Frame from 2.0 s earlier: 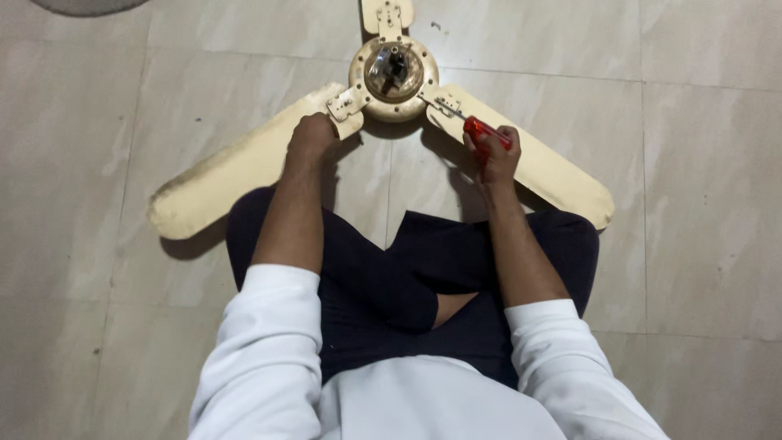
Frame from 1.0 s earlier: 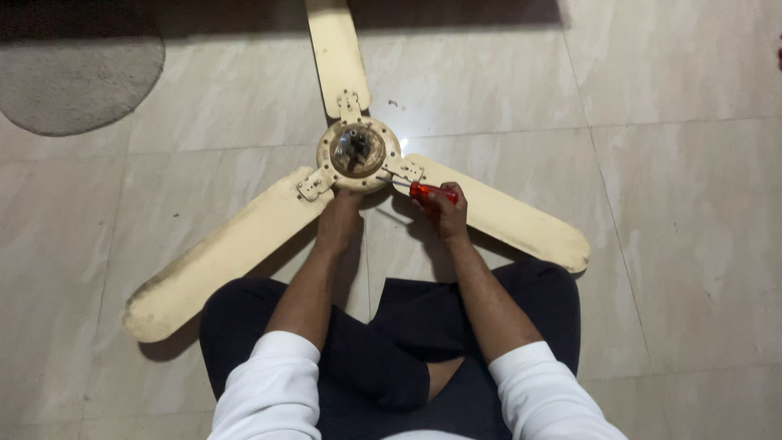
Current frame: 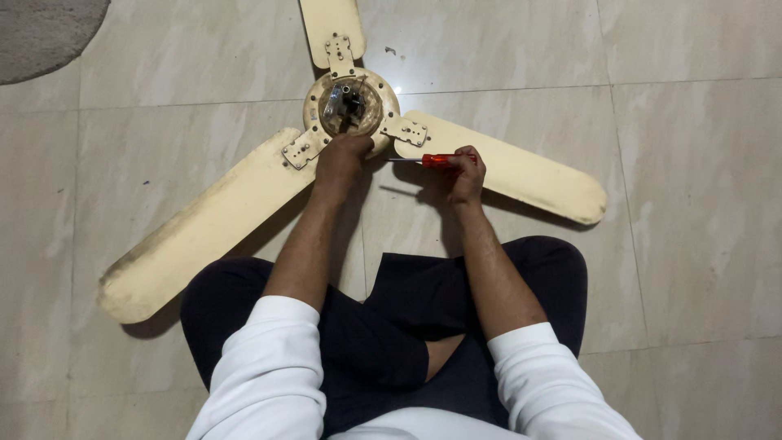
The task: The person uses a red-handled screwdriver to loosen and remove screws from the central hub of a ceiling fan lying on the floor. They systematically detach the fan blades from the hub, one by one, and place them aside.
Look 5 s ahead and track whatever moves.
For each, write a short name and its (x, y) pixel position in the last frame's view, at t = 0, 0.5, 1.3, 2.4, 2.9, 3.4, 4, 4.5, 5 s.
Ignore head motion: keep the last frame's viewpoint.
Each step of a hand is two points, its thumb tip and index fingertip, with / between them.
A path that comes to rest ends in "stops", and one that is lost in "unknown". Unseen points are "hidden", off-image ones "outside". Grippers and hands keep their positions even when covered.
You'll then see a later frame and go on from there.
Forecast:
red-handled screwdriver: (434, 160) (433, 161) (439, 155) (433, 155) (435, 157) (436, 156) (447, 152) (453, 149) (452, 148)
left hand: (374, 147)/(378, 149) (373, 147)/(375, 142) (376, 142)/(381, 131) (383, 129)/(385, 132) (389, 133)/(394, 130) (391, 126)/(394, 125) (395, 125)/(397, 115) (392, 138)/(395, 137) (387, 129)/(393, 135)
right hand: (452, 161)/(457, 160) (453, 160)/(456, 157) (462, 152)/(461, 158) (452, 153)/(454, 157) (453, 155)/(456, 156) (455, 153)/(459, 154) (468, 146)/(466, 144) stops

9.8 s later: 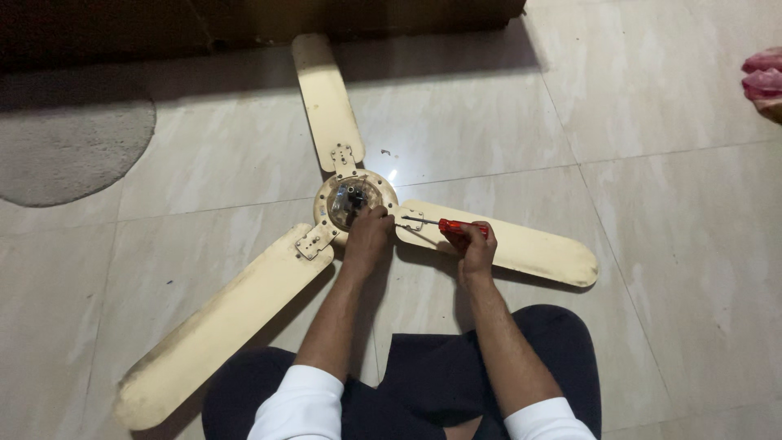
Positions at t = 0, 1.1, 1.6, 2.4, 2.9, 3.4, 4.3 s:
red-handled screwdriver: (448, 226) (407, 207) (404, 199) (402, 196) (395, 190) (392, 188) (388, 189)
right hand: (467, 227)/(468, 226) (408, 206)/(417, 197) (404, 198)/(418, 186) (400, 193)/(415, 177) (387, 187)/(406, 177) (386, 183)/(402, 173) (373, 198)/(393, 191)

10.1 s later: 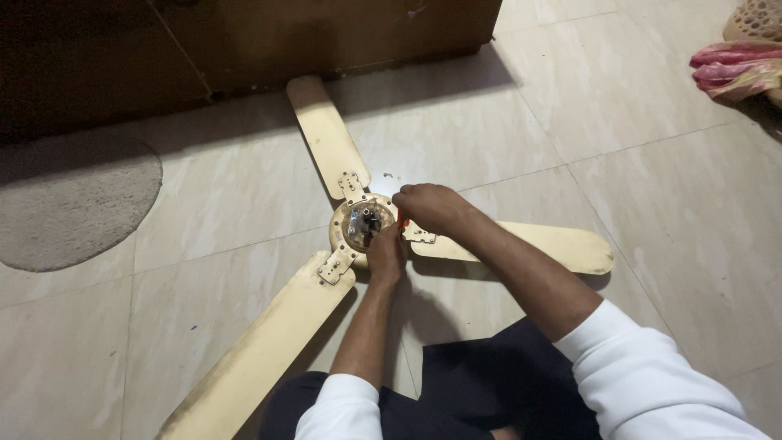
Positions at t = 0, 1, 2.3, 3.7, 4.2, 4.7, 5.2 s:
red-handled screwdriver: (403, 220) (401, 224) (405, 222) (418, 205) (418, 204) (415, 205) (409, 208)
right hand: (411, 213)/(409, 215) (399, 215)/(407, 209) (406, 223)/(408, 208) (419, 208)/(426, 198) (418, 205)/(424, 197) (419, 210)/(413, 201) (407, 214)/(415, 206)

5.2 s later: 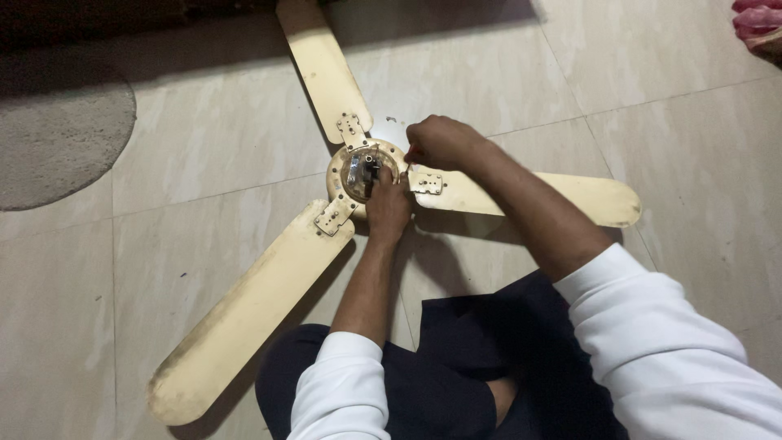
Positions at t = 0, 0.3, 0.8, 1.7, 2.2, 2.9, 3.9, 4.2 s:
red-handled screwdriver: (412, 154) (409, 155) (408, 154) (410, 157) (409, 155) (410, 157) (448, 164) (454, 190)
left hand: (404, 184)/(401, 178) (402, 188)/(388, 171) (404, 180)/(389, 174) (406, 186)/(399, 176) (400, 189)/(388, 169) (404, 189)/(390, 177) (406, 211)/(405, 188) (424, 212)/(406, 177)
right hand: (410, 161)/(419, 152) (394, 142)/(423, 149) (400, 142)/(421, 139) (406, 139)/(422, 130) (400, 145)/(415, 138) (404, 146)/(415, 139) (468, 161)/(465, 163) (475, 197)/(469, 193)

